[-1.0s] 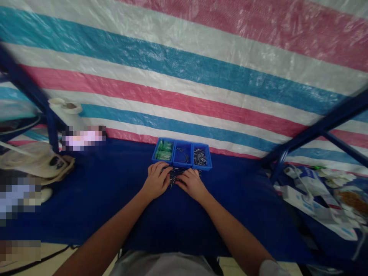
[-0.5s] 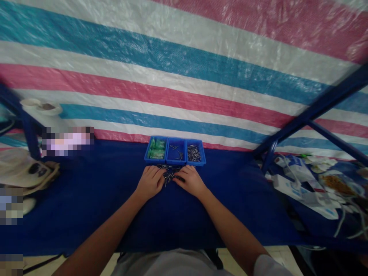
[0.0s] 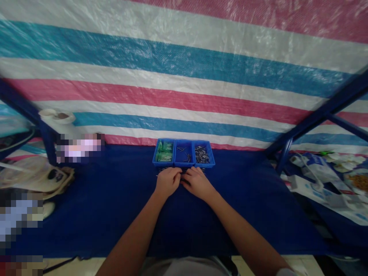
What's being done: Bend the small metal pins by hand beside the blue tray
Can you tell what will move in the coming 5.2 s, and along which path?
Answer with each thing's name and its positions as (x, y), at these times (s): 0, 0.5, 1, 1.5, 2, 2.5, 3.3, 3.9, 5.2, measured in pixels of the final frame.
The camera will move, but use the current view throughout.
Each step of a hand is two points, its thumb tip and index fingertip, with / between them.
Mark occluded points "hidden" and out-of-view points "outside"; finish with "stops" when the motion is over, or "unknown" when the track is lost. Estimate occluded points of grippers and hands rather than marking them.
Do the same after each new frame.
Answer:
right hand: (182, 182)/(182, 180) (183, 178)/(182, 178) (184, 178)/(182, 178) (187, 171)/(185, 170) stops

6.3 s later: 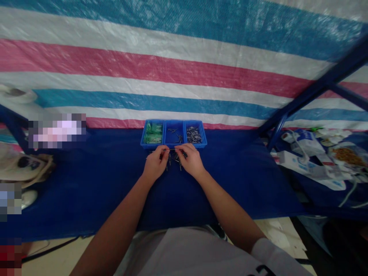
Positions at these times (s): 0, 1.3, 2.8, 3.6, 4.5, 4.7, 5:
small metal pin: (172, 149) (172, 149) (172, 151) (173, 151) (172, 152) (173, 152) (190, 139)
right hand: (177, 150)/(174, 149) (177, 151)/(173, 149) (176, 152)/(171, 150) (175, 151)/(174, 150) (175, 152)/(174, 156) (176, 149)/(177, 158) (193, 137)/(188, 141)

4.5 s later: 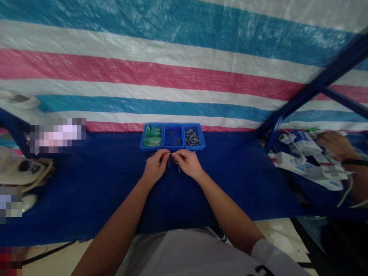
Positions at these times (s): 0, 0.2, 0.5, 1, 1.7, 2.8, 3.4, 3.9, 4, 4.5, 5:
small metal pin: (171, 154) (172, 155) (189, 141) hidden hidden hidden hidden hidden hidden hidden hidden
right hand: (173, 154)/(173, 158) (175, 151)/(175, 160) (191, 139)/(186, 144) (176, 158)/(173, 154) (175, 160)/(173, 161) (174, 155)/(172, 156) (174, 155)/(170, 153) stops

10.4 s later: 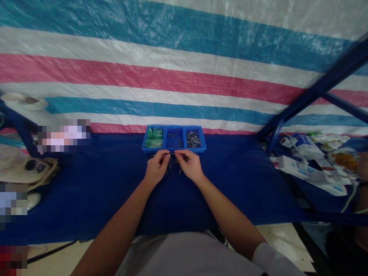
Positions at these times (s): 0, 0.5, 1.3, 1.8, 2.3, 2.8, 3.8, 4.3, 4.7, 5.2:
small metal pin: (172, 153) (172, 154) (171, 154) (172, 155) (171, 157) (173, 155) (172, 157) (190, 144) hidden hidden
left hand: (169, 156)/(169, 153) (167, 156)/(168, 158) (168, 156)/(168, 158) (168, 156)/(168, 156) (169, 157)/(170, 159) (171, 159)/(171, 157) (169, 156)/(168, 162) (166, 155)/(164, 164) stops
right hand: (177, 154)/(174, 152) (176, 155)/(173, 153) (176, 155)/(173, 154) (175, 156)/(173, 154) (172, 160)/(170, 159) (173, 156)/(173, 155) (173, 156)/(174, 163) (191, 143)/(188, 153) (180, 154)/(179, 155) (174, 163)/(176, 162)

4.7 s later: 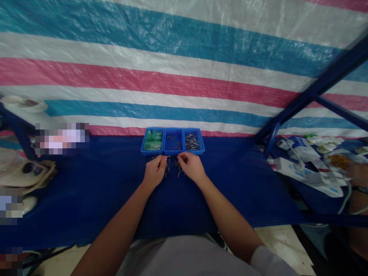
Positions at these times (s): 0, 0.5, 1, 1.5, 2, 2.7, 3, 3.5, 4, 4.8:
left hand: (165, 158)/(163, 167) (166, 158)/(164, 167) (166, 158)/(164, 167) (170, 160)/(170, 156) (170, 160)/(171, 158) (170, 160)/(170, 157) (168, 159)/(169, 162) stops
right hand: (178, 157)/(177, 157) (173, 166)/(175, 164) (175, 165)/(175, 166) (176, 159)/(174, 159) stops

